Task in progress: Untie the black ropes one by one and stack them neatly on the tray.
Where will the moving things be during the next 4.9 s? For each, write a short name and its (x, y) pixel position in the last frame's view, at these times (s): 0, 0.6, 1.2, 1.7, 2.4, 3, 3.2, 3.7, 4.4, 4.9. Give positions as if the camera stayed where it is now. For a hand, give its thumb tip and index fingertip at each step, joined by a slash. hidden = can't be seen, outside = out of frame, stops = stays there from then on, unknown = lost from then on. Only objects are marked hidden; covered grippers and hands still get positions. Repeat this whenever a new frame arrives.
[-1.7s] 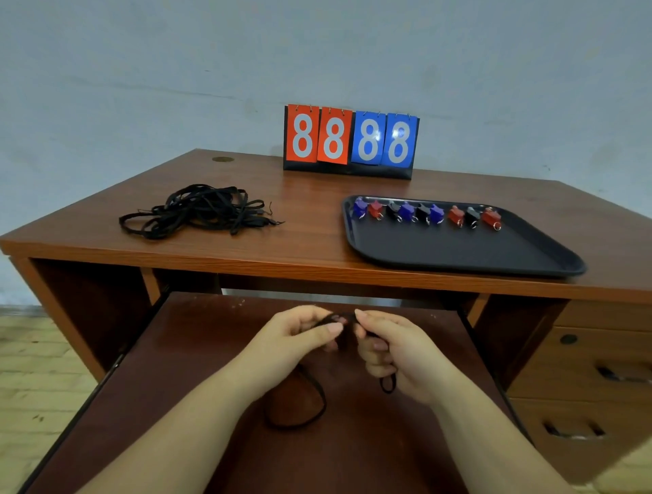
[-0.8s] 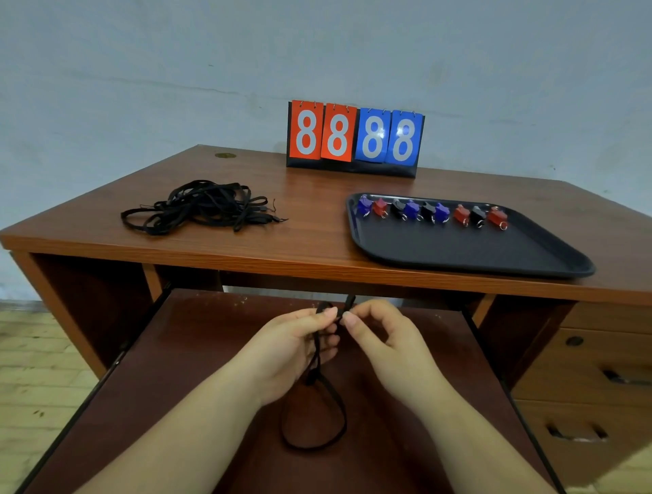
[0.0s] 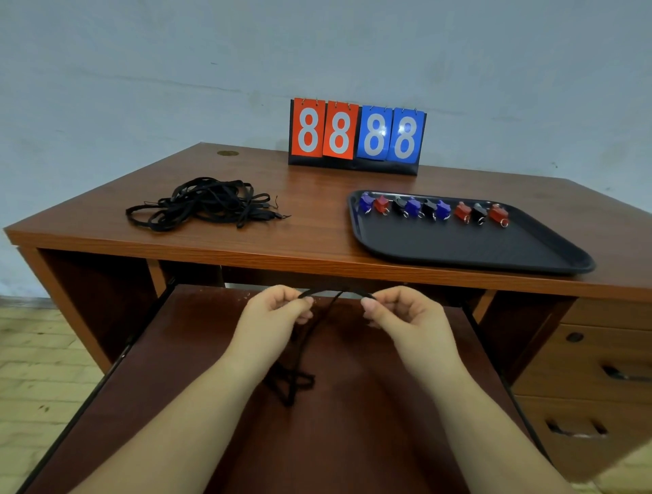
black rope: (303, 341) (346, 305) (341, 320) (354, 295) (357, 316) (331, 313) (346, 326) (343, 325) (338, 302) (365, 307)
left hand: (309, 296)/(315, 300) (332, 302)/(345, 320) (329, 312)/(323, 321) (315, 295)/(315, 314) (337, 308)/(341, 284) (305, 271)/(323, 282) (289, 261)/(302, 278) (320, 294)/(321, 312) (284, 277)/(283, 296) (320, 304)/(313, 325)
right hand: (361, 302)/(365, 303) (371, 295)/(367, 299) (400, 284)/(396, 288) (401, 283)/(399, 312) (377, 298)/(366, 270) (344, 321)/(331, 339) (368, 315)/(375, 349) (364, 307)/(367, 336) (393, 295)/(394, 321) (434, 266)/(418, 274)

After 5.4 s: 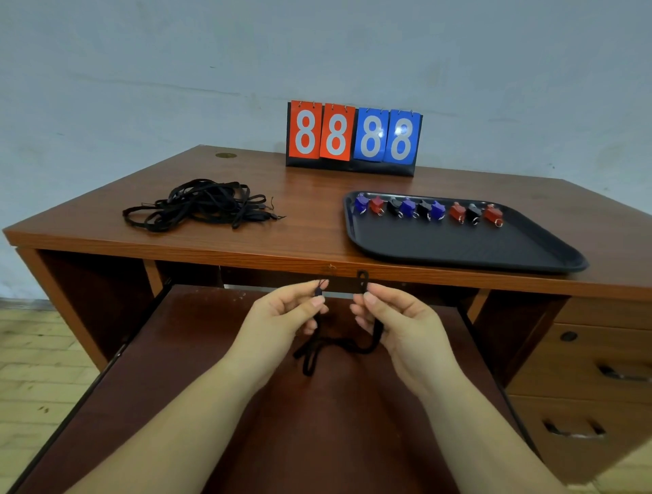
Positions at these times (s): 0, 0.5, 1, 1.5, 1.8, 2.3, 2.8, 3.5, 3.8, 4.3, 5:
black rope: (341, 345) (328, 341) (324, 344) (327, 329) (325, 332) (313, 301) (347, 210) (434, 162) (422, 171) (421, 164) (355, 137)
left hand: (320, 298)/(329, 282) (331, 307)/(335, 278) (334, 308)/(338, 283) (332, 306)/(339, 297) (336, 308)/(341, 297) (282, 275)/(284, 266) (262, 248)/(260, 236) (356, 216)/(358, 211) (359, 210)/(362, 208) (353, 205)/(343, 184) (261, 214)/(263, 204)
right hand: (364, 300)/(363, 286) (342, 316)/(345, 309) (341, 319)/(345, 317) (327, 324)/(336, 312) (332, 318)/(339, 280) (353, 312)/(341, 300) (409, 264)/(410, 256) (459, 221)/(465, 219) (443, 221)/(452, 218) (435, 222)/(442, 207) (270, 217)/(281, 200)

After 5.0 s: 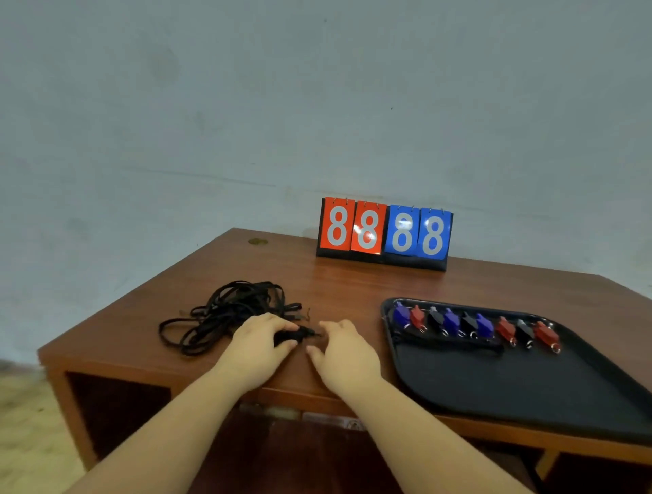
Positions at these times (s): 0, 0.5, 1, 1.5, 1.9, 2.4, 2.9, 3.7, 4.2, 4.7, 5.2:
black rope: (297, 333) (299, 326) (347, 336) (356, 338) (352, 341) (368, 326) (365, 489) (355, 462) outside (389, 491) outside
left hand: (298, 334)/(299, 319) (299, 323)/(296, 298) (335, 337)/(329, 355) (359, 333)/(357, 352) (327, 331)/(313, 350) (342, 300)/(336, 326) (343, 442)/(339, 464) (313, 429)/(310, 454) (376, 486)/outside outside/(398, 466) (382, 471)/(394, 474)
right hand: (307, 339)/(318, 316) (317, 324)/(315, 324) (412, 325)/(405, 323) (361, 339)/(348, 325) (414, 335)/(413, 351) (461, 314)/(450, 330) (386, 472)/outside (422, 462)/outside (405, 472)/outside (396, 482)/outside outside/(361, 477)

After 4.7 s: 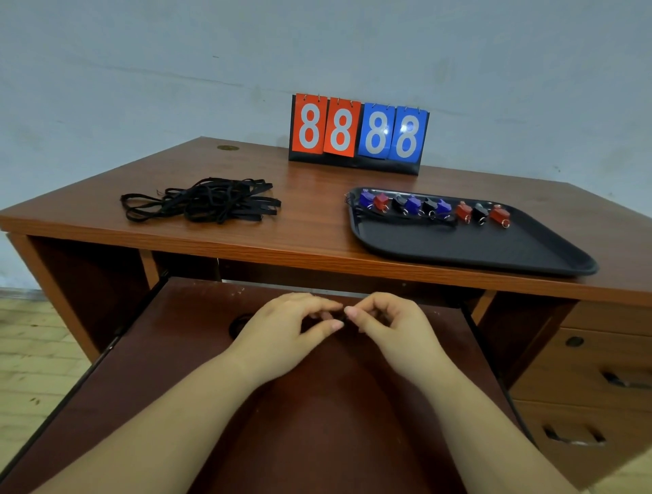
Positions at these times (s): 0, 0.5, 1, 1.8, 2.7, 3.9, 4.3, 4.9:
black rope: (339, 314) (317, 333) (315, 352) (333, 316) (331, 301) (338, 308) (342, 322) (346, 342)
left hand: (343, 317)/(349, 298) (333, 298)/(343, 296) (331, 288)/(338, 287) (311, 280)/(311, 290) (281, 280)/(278, 293) (325, 296)/(325, 309) (342, 314)/(350, 315) (340, 308)/(341, 283)
right hand: (346, 307)/(348, 319) (325, 320)/(318, 310) (332, 308)/(322, 325) (363, 306)/(361, 324) (378, 300)/(375, 315) (350, 301)/(354, 304) (360, 296)/(360, 300) (344, 306)/(341, 302)

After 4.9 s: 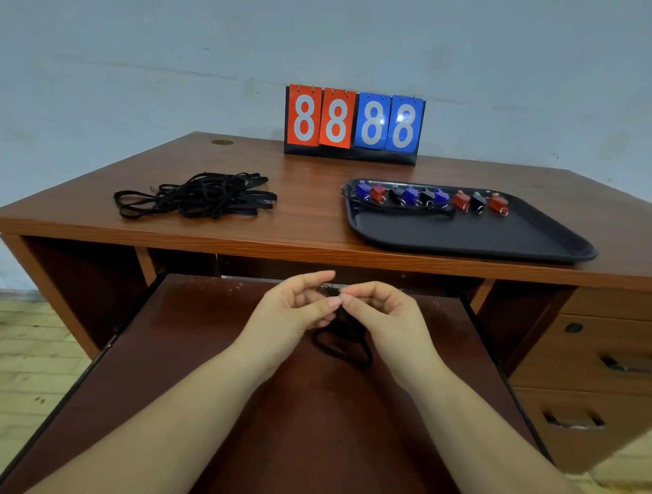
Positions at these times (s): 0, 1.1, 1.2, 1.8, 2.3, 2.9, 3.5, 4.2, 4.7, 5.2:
black rope: (344, 334) (316, 294) (316, 293) (318, 285) (364, 184) (451, 129) (437, 156) (432, 92) stops
black rope: hidden hidden hidden hidden hidden hidden hidden hidden (247, 208) (261, 185)
left hand: (338, 300)/(339, 276) (284, 262)/(286, 260) (274, 259)/(276, 257) (262, 258)/(263, 254) (261, 238)/(261, 230) (351, 196)/(352, 194) (364, 202)/(363, 200) (247, 194)/(250, 190) (238, 205)/(239, 200) (261, 185)/(255, 149)
right hand: (342, 299)/(338, 294) (352, 304)/(345, 296) (359, 303)/(354, 295) (381, 296)/(378, 289) (403, 263)/(403, 250) (467, 204)/(470, 201) (450, 214)/(455, 211) (340, 194)/(341, 189) (259, 205)/(267, 198) (280, 179)/(277, 176)

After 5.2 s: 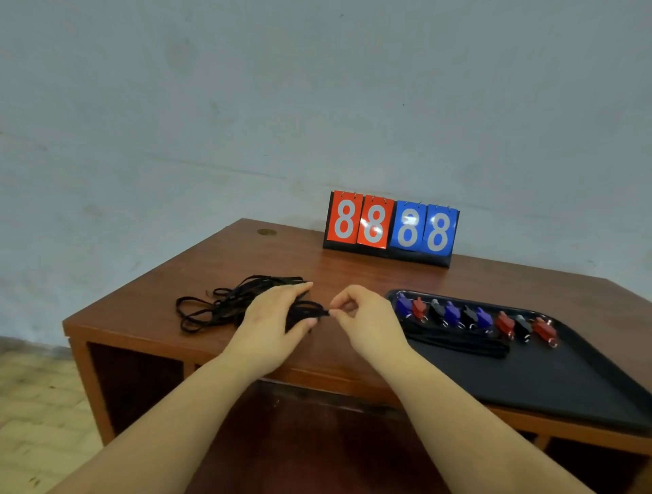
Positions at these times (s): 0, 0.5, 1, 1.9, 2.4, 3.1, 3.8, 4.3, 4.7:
black rope: (314, 312) (357, 316) (365, 321) (360, 317) (395, 321) (376, 334) (401, 350) (384, 341) (405, 359)
left hand: (315, 313)/(312, 275) (345, 313)/(347, 328) (349, 321)/(352, 323) (347, 301)/(352, 309) (389, 317)/(398, 326) (380, 324)/(378, 340) (371, 332)/(368, 348) (361, 331)/(362, 332) (374, 362)/(376, 344)
right hand: (332, 306)/(330, 304) (424, 314)/(415, 310) (394, 313)/(393, 320) (380, 322)/(381, 319) (403, 321)/(402, 318) (376, 323)/(365, 320) (417, 327)/(405, 314) (397, 337)/(399, 365) (431, 349)/(435, 386)

